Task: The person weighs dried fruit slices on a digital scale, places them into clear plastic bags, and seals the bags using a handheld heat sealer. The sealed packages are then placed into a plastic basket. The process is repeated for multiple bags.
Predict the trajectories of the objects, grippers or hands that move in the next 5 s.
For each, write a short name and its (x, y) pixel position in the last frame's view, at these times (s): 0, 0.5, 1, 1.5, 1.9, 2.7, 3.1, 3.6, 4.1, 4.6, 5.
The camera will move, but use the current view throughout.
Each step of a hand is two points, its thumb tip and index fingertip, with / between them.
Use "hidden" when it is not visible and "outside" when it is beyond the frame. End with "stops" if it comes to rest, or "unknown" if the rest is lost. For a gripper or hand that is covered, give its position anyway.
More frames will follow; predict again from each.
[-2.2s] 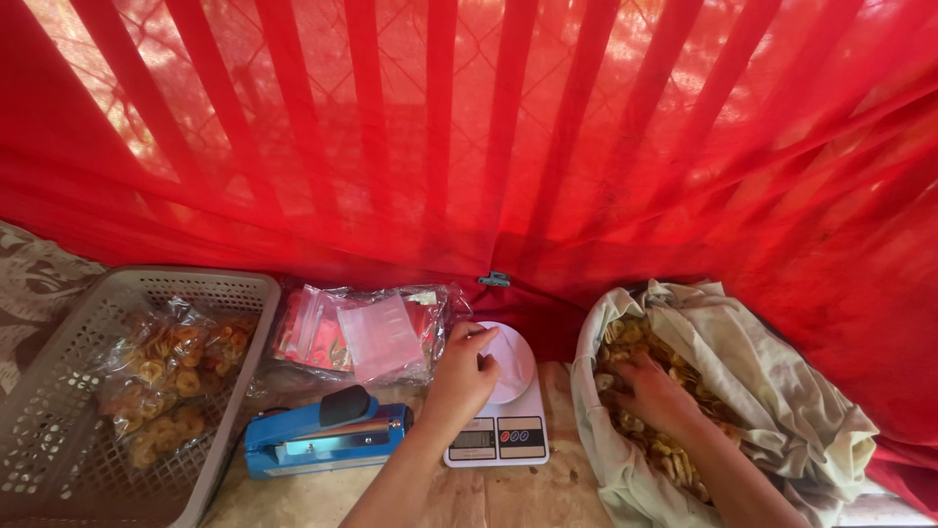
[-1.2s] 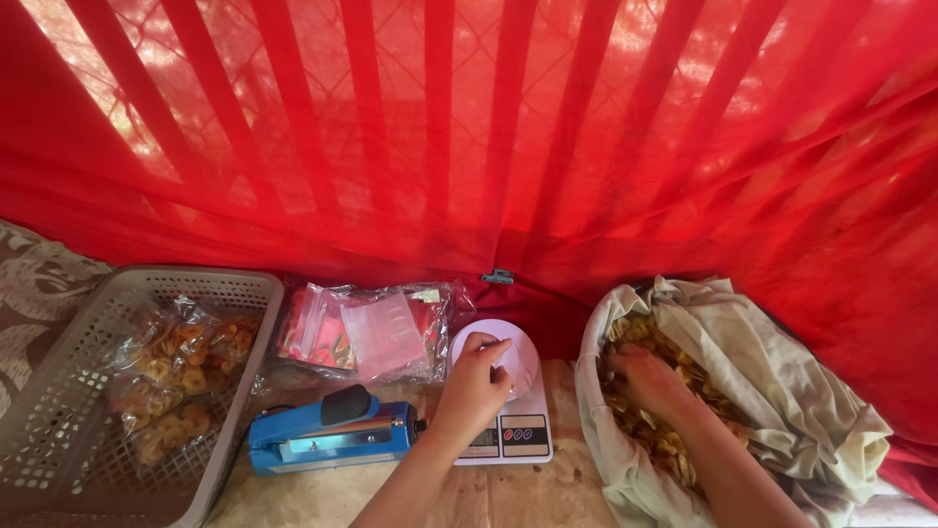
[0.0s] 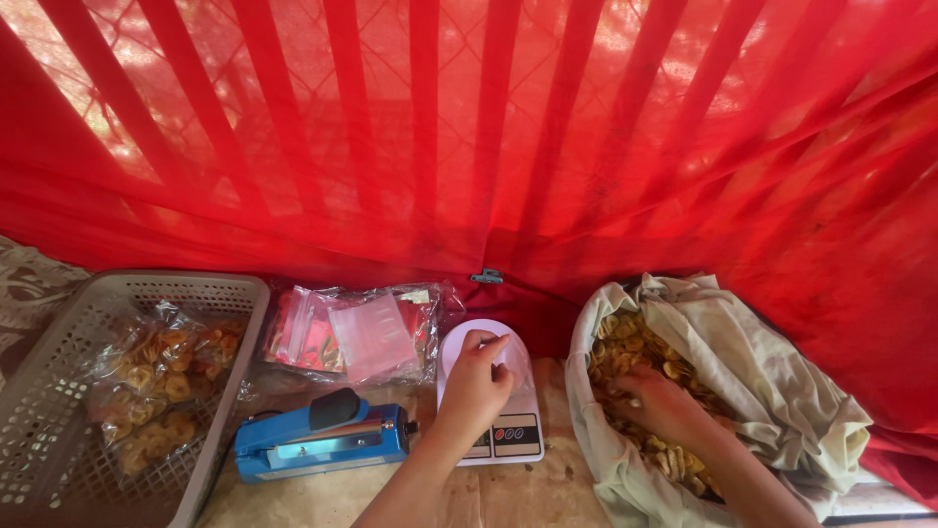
small clear plastic bag: (513, 364) (516, 368) (514, 368) (534, 388) (536, 386) (520, 378) (525, 380) (535, 389) (524, 377) (529, 381) (542, 393)
dried fruit slice: hidden hidden hidden hidden hidden hidden hidden hidden hidden (632, 374) (552, 376)
left hand: (503, 369)/(509, 339) (505, 375)/(510, 345) (502, 375)/(508, 346) (524, 389)/(532, 357) (522, 385)/(532, 353) (509, 382)/(518, 350) (513, 384)/(521, 354) (523, 389)/(531, 358) (514, 379)/(519, 351) (514, 384)/(522, 354) (529, 389)/(536, 359)
right hand: (617, 408)/(613, 389) (624, 409)/(611, 382) (629, 421)/(613, 394) (608, 378)/(601, 373) (579, 362)/(573, 353) (644, 419)/(623, 394) (628, 395)/(607, 369) (603, 368)/(596, 366) (610, 377)/(606, 370) (627, 374)/(626, 368) (558, 375)/(551, 366)

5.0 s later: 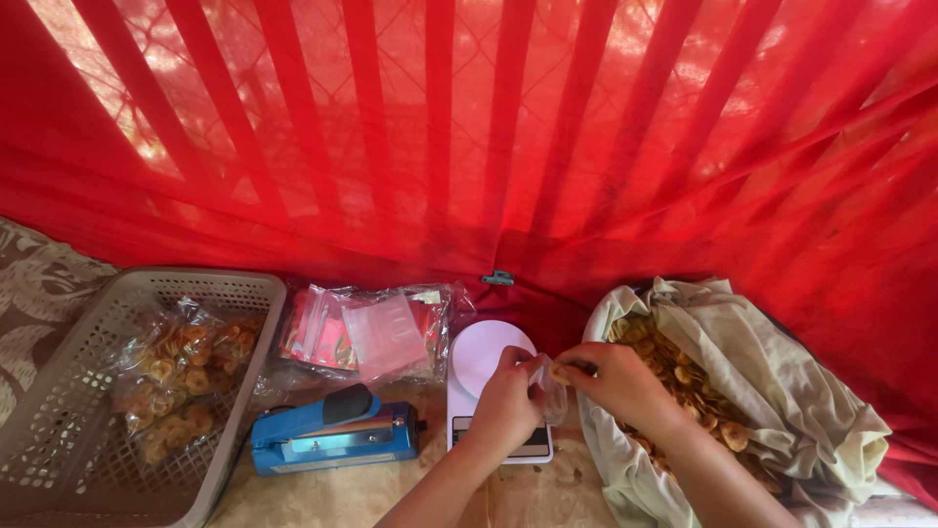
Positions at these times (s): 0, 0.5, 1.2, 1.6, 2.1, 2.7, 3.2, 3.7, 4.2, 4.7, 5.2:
small clear plastic bag: (548, 392) (535, 376) (547, 390) (538, 381) (551, 392) (535, 380) (557, 396) (540, 380) (557, 398) (541, 384) (544, 385)
right hand: (564, 374)/(558, 366) (641, 425)/(631, 407) (566, 379)/(568, 376) (639, 421)/(636, 409) (587, 374)/(592, 368) (622, 414)/(622, 405) (587, 380)/(583, 372) (640, 432)/(643, 421) (612, 387)/(612, 384) (639, 444)/(622, 426) (671, 395)/(662, 381)

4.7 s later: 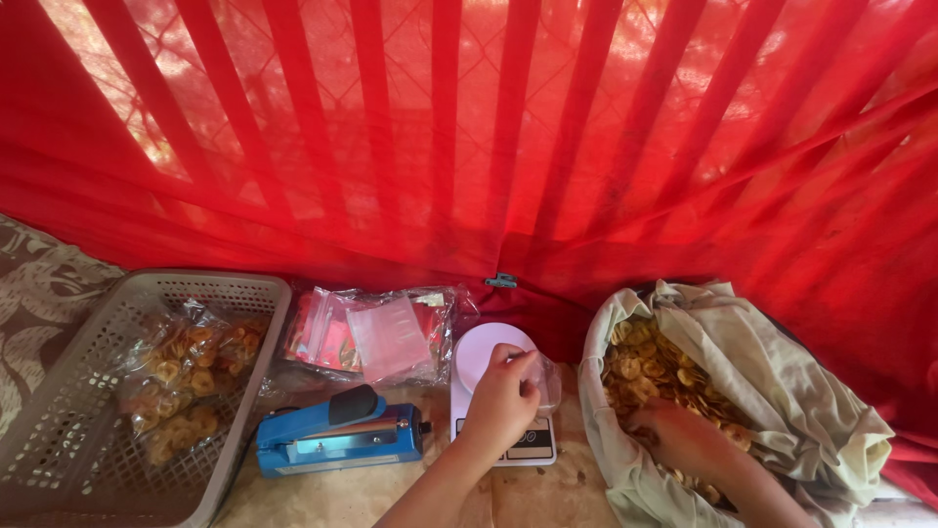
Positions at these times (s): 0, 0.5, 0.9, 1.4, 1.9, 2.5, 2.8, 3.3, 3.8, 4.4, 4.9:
small clear plastic bag: (544, 383) (546, 384) (550, 393) (557, 392) (547, 382) (546, 391) (550, 390) (543, 390) (545, 393) (532, 382) (523, 372)
dried fruit slice: hidden hidden hidden hidden hidden (632, 383) (594, 373) hidden hidden hidden hidden
left hand: (530, 386)/(538, 355) (531, 388)/(541, 358) (536, 391)/(543, 362) (545, 395)/(554, 363) (532, 386)/(538, 353) (533, 392)/(541, 360) (536, 392)/(543, 362) (527, 393)/(537, 361) (529, 395)/(537, 365) (524, 389)/(527, 358) (511, 373)/(515, 343)
right hand: (641, 443)/(624, 425) (672, 394)/(664, 381) (663, 403)/(667, 392) (581, 369)/(585, 356) (658, 402)/(652, 385) (630, 385)/(625, 376) (611, 375)/(603, 376) (643, 390)/(641, 378) (650, 399)/(641, 391) (612, 362)/(608, 347) (668, 424)/(672, 406)

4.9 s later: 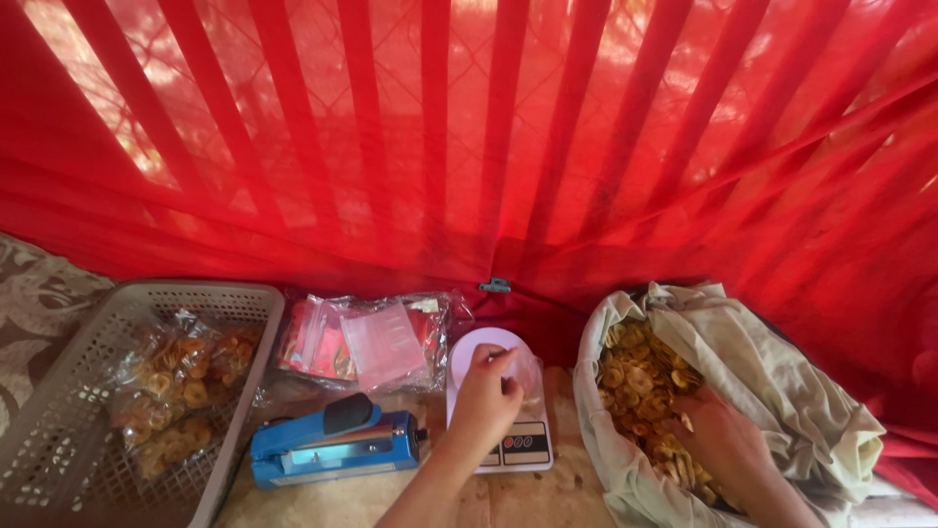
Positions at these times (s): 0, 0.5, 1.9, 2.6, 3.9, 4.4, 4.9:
small clear plastic bag: (525, 380) (529, 386) (525, 388) (550, 394) (543, 396) (550, 395) (539, 385)
left hand: (513, 381)/(516, 351) (515, 394)/(520, 366) (513, 389)/(517, 358) (535, 395)/(541, 366) (527, 395)/(532, 366) (535, 397)/(541, 366) (525, 386)/(529, 355)
right hand: (672, 432)/(676, 413) (643, 426)/(644, 426) (679, 388)/(675, 377) (610, 380)/(609, 367) (633, 424)/(636, 417) (577, 375)/(579, 361) (660, 445)/(659, 421)

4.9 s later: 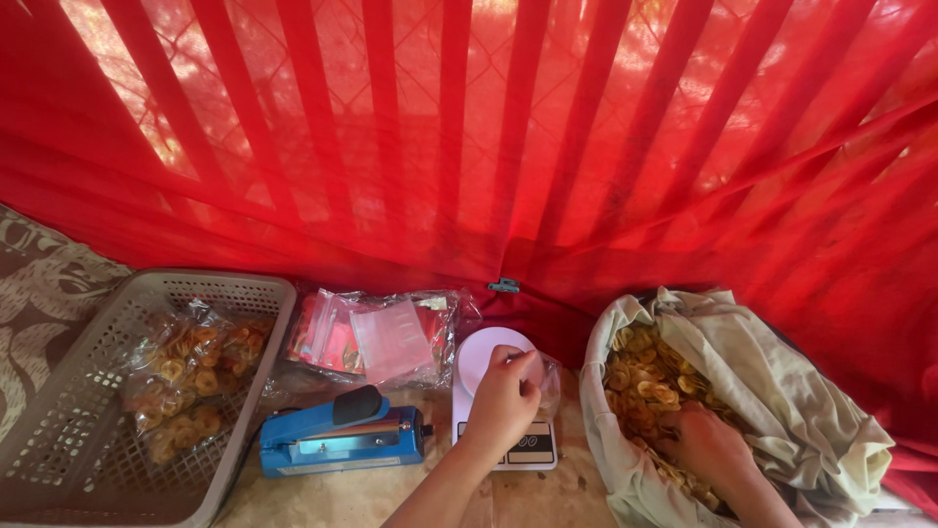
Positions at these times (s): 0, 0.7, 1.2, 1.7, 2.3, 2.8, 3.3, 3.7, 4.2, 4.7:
right hand: (664, 447)/(662, 423) (592, 365)/(587, 351) (685, 432)/(662, 416) (674, 437)/(669, 417) (675, 431)/(673, 417) (663, 407)/(669, 402) (632, 388)/(634, 385) (661, 445)/(672, 439) (591, 373)/(585, 354) (667, 410)/(667, 388)

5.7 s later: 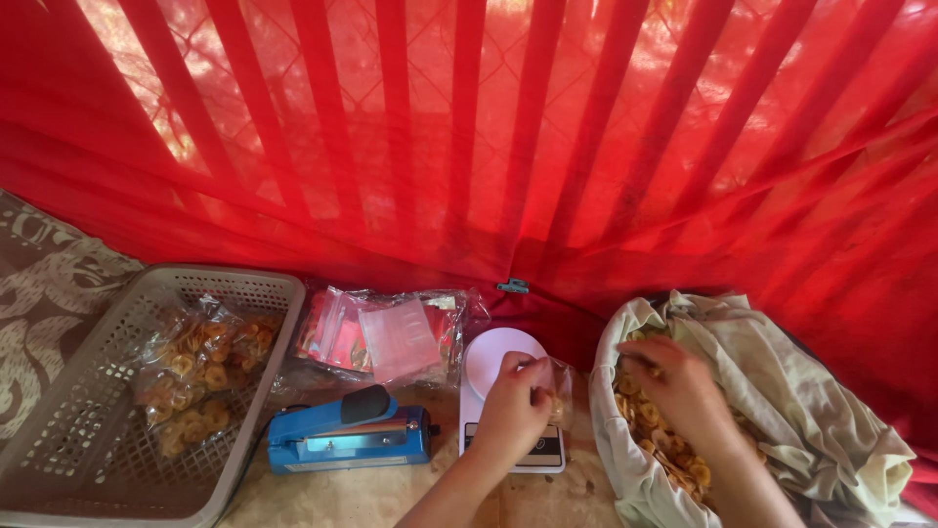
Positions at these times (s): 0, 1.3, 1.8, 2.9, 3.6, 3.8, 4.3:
right hand: (628, 366)/(618, 349) (670, 413)/(680, 399) (615, 363)/(619, 349) (663, 361)/(652, 348) (647, 417)/(647, 399) stops

